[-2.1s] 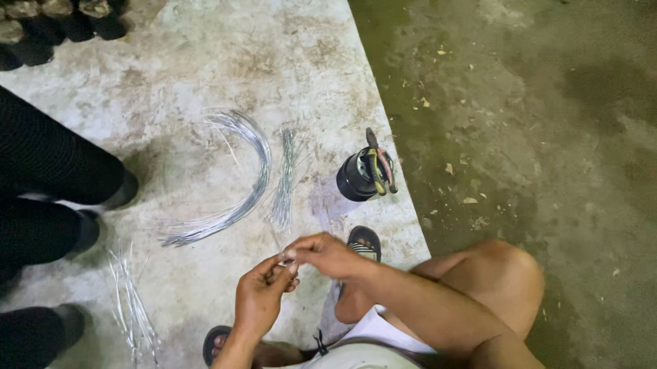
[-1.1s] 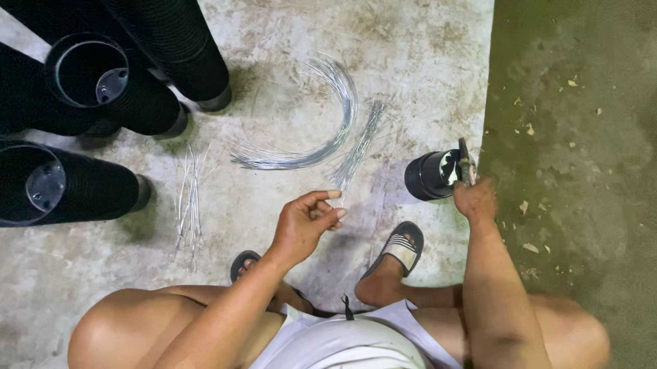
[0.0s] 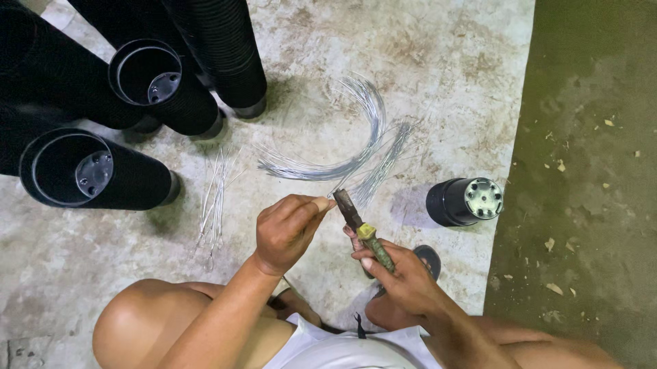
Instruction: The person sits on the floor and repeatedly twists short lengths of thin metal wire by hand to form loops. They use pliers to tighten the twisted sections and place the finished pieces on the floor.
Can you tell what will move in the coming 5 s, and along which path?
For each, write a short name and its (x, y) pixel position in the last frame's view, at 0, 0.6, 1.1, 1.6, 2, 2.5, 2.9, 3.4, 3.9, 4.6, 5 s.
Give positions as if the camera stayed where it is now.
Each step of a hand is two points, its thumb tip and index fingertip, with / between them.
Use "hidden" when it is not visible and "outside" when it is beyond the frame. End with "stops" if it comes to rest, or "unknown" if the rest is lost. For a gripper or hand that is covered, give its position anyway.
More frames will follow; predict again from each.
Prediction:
thin silver wire piece: (368, 166) (376, 172) (394, 152) (388, 157) (383, 147) (380, 137) (382, 146) (381, 154) (394, 144) (388, 156) (398, 145)
left hand: (329, 207)/(325, 202) (336, 207)/(330, 204) (332, 209)/(331, 199) (332, 208)/(329, 201) (331, 207)/(329, 204) (327, 206)/(326, 199) (327, 208)/(328, 201) (328, 211)/(324, 212) (335, 209)/(342, 223) stops
right hand: (365, 264)/(357, 257) (368, 261)/(367, 255) (369, 259)/(360, 250) (369, 254)/(372, 250) (369, 257)/(361, 249) (371, 254)/(373, 249) (372, 255)/(374, 251) (380, 254)/(379, 244) (372, 261)/(361, 251) (372, 262)/(366, 245) (369, 263)/(366, 249)

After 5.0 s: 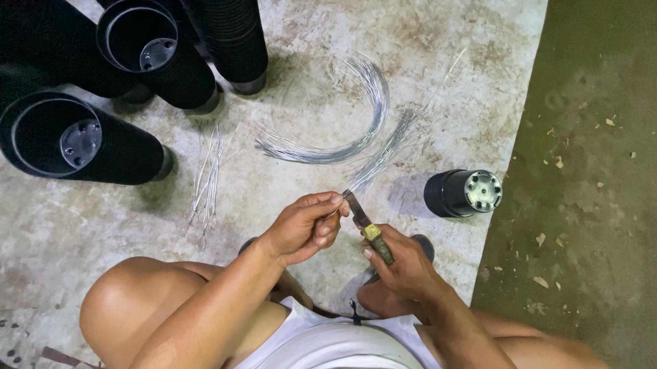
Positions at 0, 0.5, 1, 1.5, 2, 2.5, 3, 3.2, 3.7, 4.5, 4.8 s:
pliers with yellow and pink handles: (370, 230) (374, 222) (365, 221) (366, 221) (367, 224) (370, 225) (369, 224) (367, 226) (449, 177) (491, 189) (491, 189)
thin silver wire piece: (404, 133) (396, 139) (400, 135) (397, 136) (388, 138) (393, 145) (400, 143) (399, 146) (404, 157) (419, 182) (437, 184)
left hand: (334, 200)/(342, 214) (342, 198)/(340, 194) (328, 201)/(331, 185) (332, 198)/(332, 188) (334, 199)/(336, 194) (338, 197)/(343, 200) (337, 196)/(345, 204) (336, 197)/(343, 206) (343, 198)/(354, 202) (355, 209)/(363, 201) (364, 223)/(365, 227)
right hand: (367, 252)/(364, 238) (374, 244)/(373, 232) (369, 248)/(370, 240) (369, 252)/(363, 239) (368, 252)/(370, 248) (370, 253)/(363, 241) (369, 252)/(363, 237) (369, 250)/(369, 245) (439, 200)/(451, 202) (399, 204)/(393, 189) (370, 215)/(365, 216)

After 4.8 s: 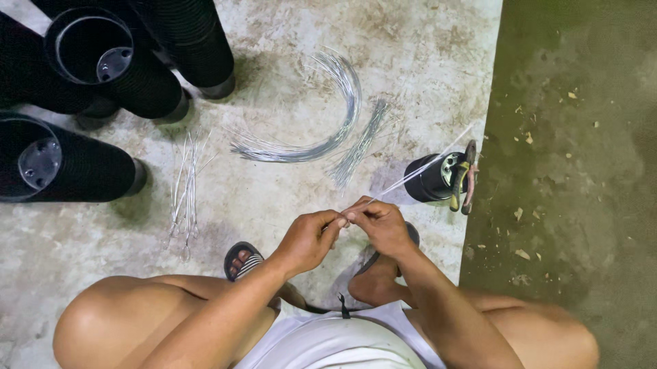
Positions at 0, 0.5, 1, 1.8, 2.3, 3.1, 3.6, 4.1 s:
thin silver wire piece: (404, 180) (382, 191) (405, 186) (335, 190) (172, 211) (193, 175) hidden hidden
left hand: (344, 223)/(346, 227) (340, 223)/(342, 226) (336, 227)/(339, 228) (346, 227)/(326, 193) (346, 223)/(337, 192) (312, 203)/(302, 185) (312, 199)/(304, 182) (317, 202)/(309, 189)
right hand: (351, 214)/(346, 216) (394, 181)/(387, 182) (448, 160)/(439, 158) (346, 196)/(345, 202) (229, 219)/(233, 207) (358, 184)/(357, 186) (334, 154)/(331, 154) (332, 155)/(330, 152)

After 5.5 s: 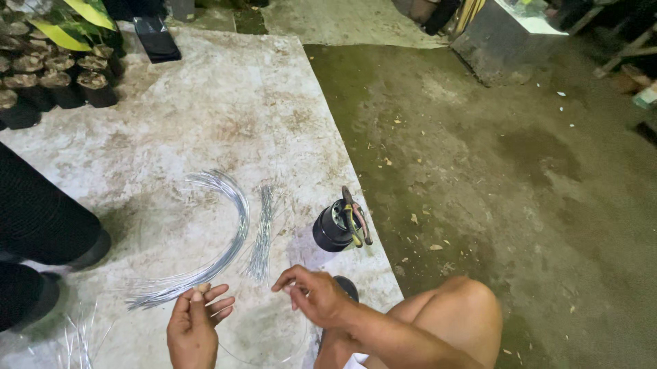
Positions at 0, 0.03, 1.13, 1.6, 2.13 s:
thin silver wire piece: (277, 359) (278, 360) (265, 300) (265, 295) (255, 305)
left hand: (196, 294)/(208, 286) (200, 293)/(212, 286) (246, 309)/(244, 298) (253, 314)/(261, 312) (248, 314)/(254, 312)
right hand: (290, 287)/(281, 280) (286, 293)/(278, 284) (262, 310)/(258, 292) (261, 302)/(259, 297) (257, 301)/(267, 267)

